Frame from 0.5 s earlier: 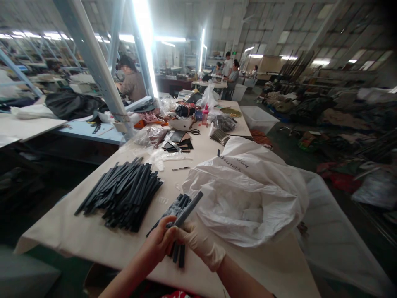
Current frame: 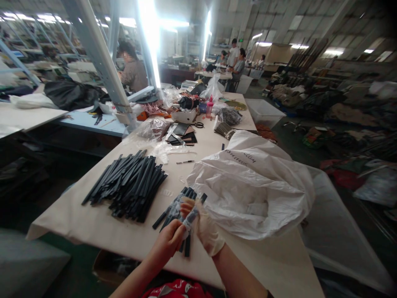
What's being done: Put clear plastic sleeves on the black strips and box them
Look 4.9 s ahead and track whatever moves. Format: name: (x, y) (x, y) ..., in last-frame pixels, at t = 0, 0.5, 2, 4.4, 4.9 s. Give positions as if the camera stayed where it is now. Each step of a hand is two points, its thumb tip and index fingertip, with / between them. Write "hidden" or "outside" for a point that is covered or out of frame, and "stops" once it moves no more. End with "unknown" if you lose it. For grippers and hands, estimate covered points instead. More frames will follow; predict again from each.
black strip: (190, 219) (178, 201) hidden hidden hidden
clear plastic sleeve: (190, 219) (181, 199) hidden hidden hidden
bunch of clear plastic sleeves: hidden hidden (241, 222) (172, 213) hidden
handful of black strips: hidden hidden hidden (141, 189) (143, 206)
left hand: (184, 225)/(181, 235) (179, 203)/(176, 211) (252, 229)/(245, 239) (144, 176)/(145, 174) (154, 200)/(157, 200)
right hand: (199, 201)/(186, 203) (207, 197)/(202, 199) unknown

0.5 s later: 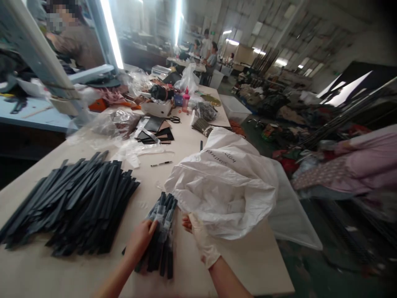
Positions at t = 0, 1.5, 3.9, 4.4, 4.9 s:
bunch of clear plastic sleeves: hidden (234, 242) (148, 248) hidden hidden
handful of black strips: hidden hidden (100, 212) (101, 252) (106, 279)
left hand: (157, 221)/(154, 231) (246, 249)/(240, 263) (104, 194)/(106, 190) (120, 239)/(124, 233) (128, 295)/(128, 281)

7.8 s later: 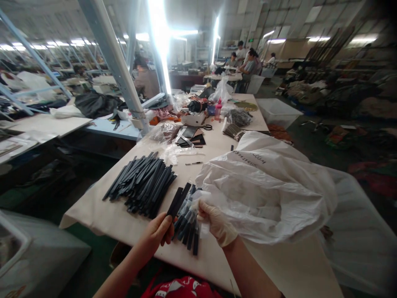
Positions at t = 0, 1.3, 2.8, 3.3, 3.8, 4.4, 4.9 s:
bunch of clear plastic sleeves: hidden (201, 224) (200, 211) (200, 209) (197, 202) (202, 197) (201, 207)
handful of black strips: (172, 211) (166, 230) (165, 227) (168, 221) (170, 212) (174, 209) (170, 222)
left hand: (174, 218)/(172, 231) (168, 236)/(166, 247) (165, 231)/(164, 243) (166, 225)/(167, 236) (173, 211)/(172, 223) (176, 208)/(174, 219) (171, 221)/(171, 233)

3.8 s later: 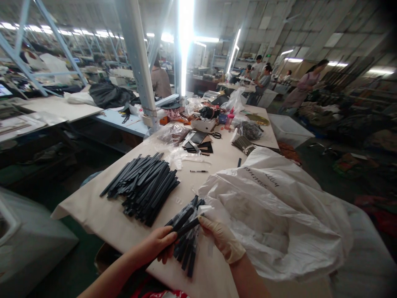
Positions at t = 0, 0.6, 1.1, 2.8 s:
bunch of clear plastic sleeves: (207, 223) (211, 217) (210, 230) (213, 225)
handful of black strips: (176, 231) (180, 226) (174, 243) (192, 218)
left hand: (180, 232)/(175, 243) (183, 227)/(178, 239) (176, 243)/(174, 257) (199, 218)/(198, 227)
right hand: (200, 217)/(196, 216) (212, 202)/(213, 211) (206, 217)/(209, 225) (222, 209)/(213, 208)

